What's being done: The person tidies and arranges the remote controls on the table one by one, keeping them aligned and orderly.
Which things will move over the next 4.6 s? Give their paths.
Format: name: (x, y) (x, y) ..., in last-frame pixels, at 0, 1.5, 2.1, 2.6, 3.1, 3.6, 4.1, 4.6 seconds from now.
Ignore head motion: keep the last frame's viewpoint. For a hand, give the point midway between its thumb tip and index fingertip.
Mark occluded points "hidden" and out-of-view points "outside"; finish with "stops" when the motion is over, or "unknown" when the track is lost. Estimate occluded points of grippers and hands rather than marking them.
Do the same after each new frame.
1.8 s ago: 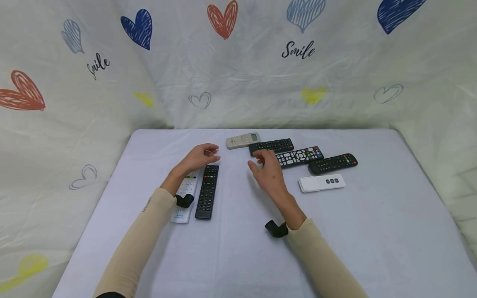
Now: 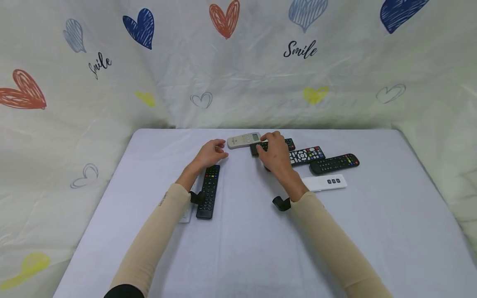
left hand: (232, 148) (236, 145) (240, 148) (241, 149) (242, 149) (245, 150) stops
right hand: (265, 143) (263, 138) (264, 139) (264, 139) (265, 135) (268, 133) (265, 133) (262, 134)

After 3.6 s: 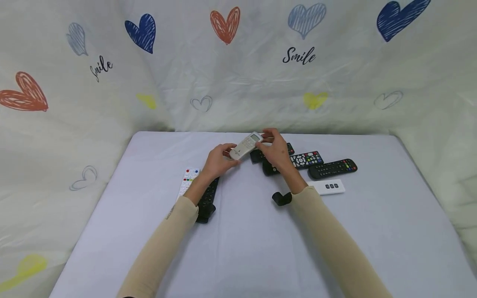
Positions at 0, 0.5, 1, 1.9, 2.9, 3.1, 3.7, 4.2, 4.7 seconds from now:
small beige remote with display: (246, 146) (246, 147) (245, 148) (246, 153) (245, 157) (245, 158) (243, 162) (242, 166) (241, 170)
left hand: (244, 154) (246, 156) (246, 157) (248, 160) (247, 166) (247, 167) (246, 171) (245, 175) (244, 179)
right hand: (266, 136) (264, 136) (261, 138) (260, 143) (258, 146) (257, 147) (255, 151) (254, 155) (253, 158)

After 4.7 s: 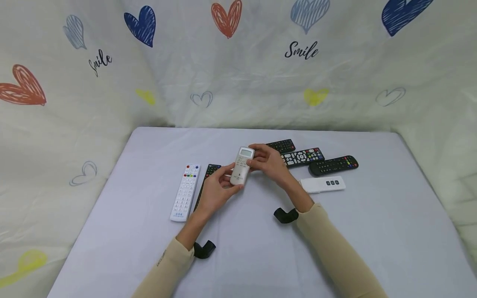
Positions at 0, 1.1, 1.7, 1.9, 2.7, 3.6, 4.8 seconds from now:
small beige remote with display: (241, 166) (237, 173) (236, 178) (236, 180) (234, 186) (232, 190) (233, 190)
left hand: (245, 176) (241, 184) (240, 189) (240, 191) (239, 197) stops
right hand: (254, 155) (250, 162) (247, 166) (247, 168) (245, 173) (242, 178) (243, 178)

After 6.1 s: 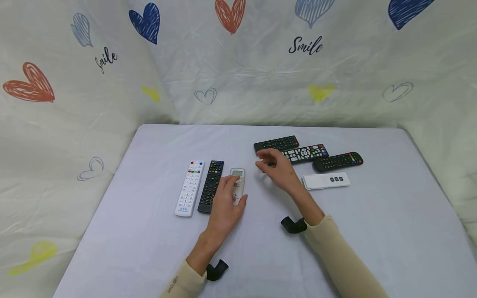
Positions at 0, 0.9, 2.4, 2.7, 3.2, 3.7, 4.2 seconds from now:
left hand: (250, 188) (263, 190) (281, 193) (283, 194) (288, 194) (290, 192) (294, 189)
right hand: (264, 159) (285, 161) (316, 172) (322, 172) (334, 173) (343, 176) (351, 179)

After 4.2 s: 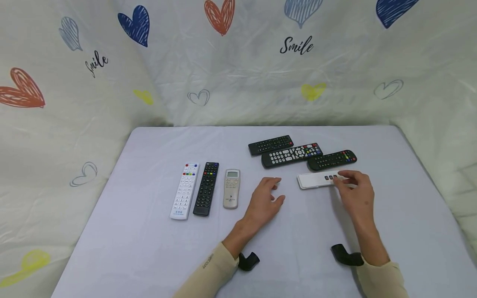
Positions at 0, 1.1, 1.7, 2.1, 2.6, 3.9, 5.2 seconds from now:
white three-button remote: (320, 180) (319, 180) (315, 180) (314, 184) (314, 183) (314, 183) (307, 187)
left hand: (289, 188) (302, 186) (304, 185) (304, 189) (304, 188) (308, 192) (307, 197)
right hand: (345, 176) (344, 180) (340, 181) (339, 180) (340, 178) (334, 172) (325, 173)

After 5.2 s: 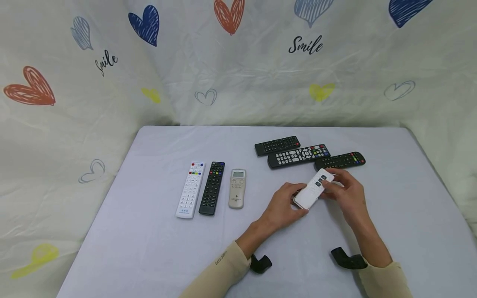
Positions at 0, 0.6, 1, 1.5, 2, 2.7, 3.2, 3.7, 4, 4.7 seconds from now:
white three-button remote: (314, 189) (311, 190) (308, 192) (303, 192) (298, 192) (292, 192) (289, 193) (286, 194) (284, 193) (278, 191)
left hand: (314, 199) (312, 201) (310, 203) (305, 204) (301, 204) (295, 204) (293, 205) (290, 206) (289, 205) (283, 204)
right hand: (332, 175) (328, 175) (325, 176) (320, 176) (315, 176) (307, 175) (303, 176) (300, 177) (298, 176) (290, 175)

